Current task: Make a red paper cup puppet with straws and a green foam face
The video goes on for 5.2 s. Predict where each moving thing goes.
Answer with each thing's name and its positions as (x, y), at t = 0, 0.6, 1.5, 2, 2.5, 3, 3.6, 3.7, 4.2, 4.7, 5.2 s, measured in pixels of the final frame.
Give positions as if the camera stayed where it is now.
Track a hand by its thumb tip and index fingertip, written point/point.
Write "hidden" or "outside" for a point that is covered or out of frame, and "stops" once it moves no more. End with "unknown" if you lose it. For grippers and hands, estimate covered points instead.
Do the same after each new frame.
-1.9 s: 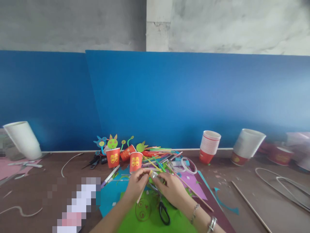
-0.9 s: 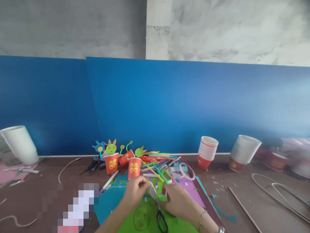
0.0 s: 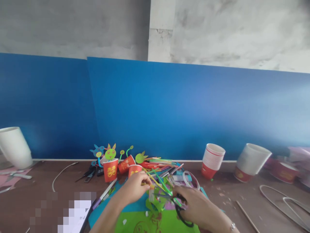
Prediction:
black-handled scissors: (178, 204) (170, 204) (172, 200) (165, 213) stops
clear tape roll: (152, 196) (151, 206) (148, 219) stops
taped bundle of yellow, pink and orange straws: (149, 184) (151, 191) (143, 179) (153, 186) (156, 185) (159, 184) (164, 192) (164, 190) (159, 184) (153, 181) (158, 179)
left hand: (150, 186)/(152, 189) (151, 191)/(154, 194) (150, 172)/(149, 170) (156, 176)/(154, 175) (161, 178)/(156, 177) (162, 181)/(158, 178) (161, 191)/(160, 187) (160, 187)/(157, 180) (161, 174)/(157, 181) (157, 170)/(154, 180) (163, 177)/(159, 185)
right hand: (186, 214)/(174, 200) (179, 211)/(170, 207) (176, 206)/(169, 194) (169, 218)/(164, 203) (158, 175)/(156, 178) (162, 169)/(162, 175) (159, 176)/(164, 183) (162, 172)/(164, 179) (160, 170)/(159, 174) (163, 184)/(161, 180) (163, 175)/(163, 169)

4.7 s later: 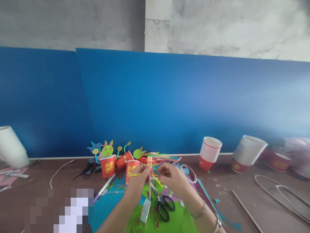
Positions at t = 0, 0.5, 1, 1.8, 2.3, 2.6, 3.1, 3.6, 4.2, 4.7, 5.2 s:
red paper cup: (132, 170) (132, 170) (132, 170) (132, 170) (133, 171) (144, 163) (154, 171) (155, 171) (156, 173) stops
taped bundle of yellow, pink and orange straws: (150, 175) (155, 173) (154, 171) (158, 179) (167, 162) (171, 155) (160, 168) (160, 169) (159, 172) (160, 173) (162, 170)
left hand: (153, 165)/(151, 174) (160, 171)/(156, 179) (157, 168)/(151, 174) (158, 174)/(154, 180) (137, 167)/(127, 160) (144, 172)/(139, 155) (154, 176)/(148, 162) (155, 177)/(149, 163) (155, 178)/(151, 164) stops
right hand: (160, 178)/(158, 174) (159, 169)/(160, 163) (162, 163)/(160, 167) (157, 170)/(159, 178) (172, 154)/(171, 159) (177, 153)/(177, 154) (163, 169)/(161, 169) (162, 170)/(160, 171) (165, 175)/(162, 176) (165, 175)/(163, 176) (166, 172)/(166, 174)

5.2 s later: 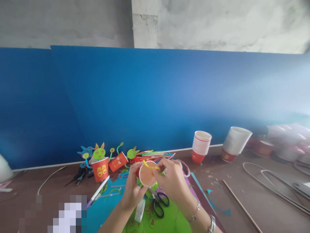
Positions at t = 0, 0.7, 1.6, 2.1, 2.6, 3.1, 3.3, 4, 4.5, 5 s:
taped bundle of yellow, pink and orange straws: (154, 168) (148, 171) (153, 170) (156, 169) (155, 167) (153, 168) (152, 169) hidden hidden hidden
left hand: (148, 179)/(142, 165) (146, 178)/(142, 165) (149, 181)/(146, 166) (148, 181)/(147, 166) (148, 180)/(146, 166) (149, 180)/(146, 165) (149, 180)/(145, 165) (153, 183)/(147, 166) (152, 184)/(148, 168) (149, 183)/(147, 168)
right hand: (158, 170)/(157, 172) (157, 174)/(152, 175) (151, 169)/(148, 175) (157, 173)/(157, 174) (156, 171)/(153, 172) (156, 170)/(152, 172) (155, 170)/(153, 173) (152, 168)/(148, 172) (153, 170)/(151, 178) (153, 170)/(149, 177)

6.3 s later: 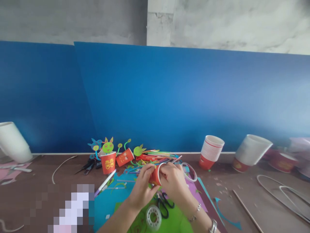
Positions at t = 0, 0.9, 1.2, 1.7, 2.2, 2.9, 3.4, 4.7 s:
red paper cup: (156, 175) (161, 181) (162, 182) (165, 183) (161, 182) (154, 172) (155, 174) (157, 181)
left hand: (155, 184)/(156, 168) (158, 187)/(162, 171) (163, 192)/(163, 171) (164, 201)/(163, 174) (169, 197)/(159, 170) (161, 185)/(157, 165) (161, 187)/(157, 168) (164, 194)/(164, 182)
right hand: (163, 174)/(160, 181) (165, 163)/(163, 169) (168, 159)/(167, 164) (166, 161)/(166, 168) (165, 159)/(167, 169) (163, 176)/(159, 178) (164, 170)/(161, 173) (164, 179)/(168, 169)

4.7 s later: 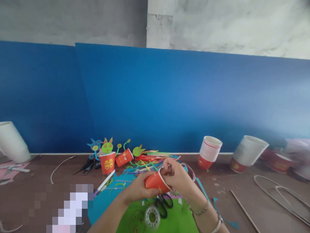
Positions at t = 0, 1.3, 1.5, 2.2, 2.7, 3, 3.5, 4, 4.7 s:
red paper cup: (156, 181) (152, 166) (150, 164) (149, 169) (151, 179) (150, 173) (149, 171) (151, 171) (153, 174)
taped bundle of yellow, pink and orange straws: hidden (156, 161) (149, 152) (141, 164) (142, 171) (142, 169) (142, 165) (145, 166) (146, 162)
left hand: (163, 194)/(163, 182) (156, 173)/(148, 158) (153, 172)/(146, 157) (156, 176)/(145, 162) (154, 180)/(143, 166) (154, 179)/(143, 162) (157, 180)/(151, 168) (154, 179)/(148, 163) (155, 182)/(152, 167)
right hand: (164, 178)/(167, 169) (158, 163)/(157, 163) (158, 167)/(156, 165) (164, 180)/(162, 177) (170, 192)/(169, 183) (161, 176)/(161, 182) (162, 184)/(162, 193) (162, 175)/(162, 181) (158, 177)/(157, 177)

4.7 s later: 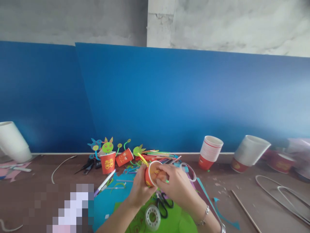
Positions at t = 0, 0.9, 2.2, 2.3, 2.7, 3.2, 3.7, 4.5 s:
red paper cup: (153, 174) (156, 174) (160, 176) (160, 177) (159, 178) (159, 185) (162, 199) (147, 168)
taped bundle of yellow, pink and orange straws: (146, 162) (157, 164) (162, 164) (162, 165) (162, 166) (161, 169) (156, 172) (149, 160)
left hand: (155, 182)/(152, 167) (161, 182)/(155, 166) (167, 188)/(160, 170) (168, 189)/(161, 171) (158, 178)/(157, 167) (151, 169)/(155, 172) unknown
right hand: (158, 176)/(157, 176) (161, 160)/(159, 162) (162, 165)/(159, 166) (163, 166)/(161, 168) (163, 167)/(164, 172) (161, 169)/(164, 175) (161, 178)/(161, 183) (154, 162)/(152, 157)

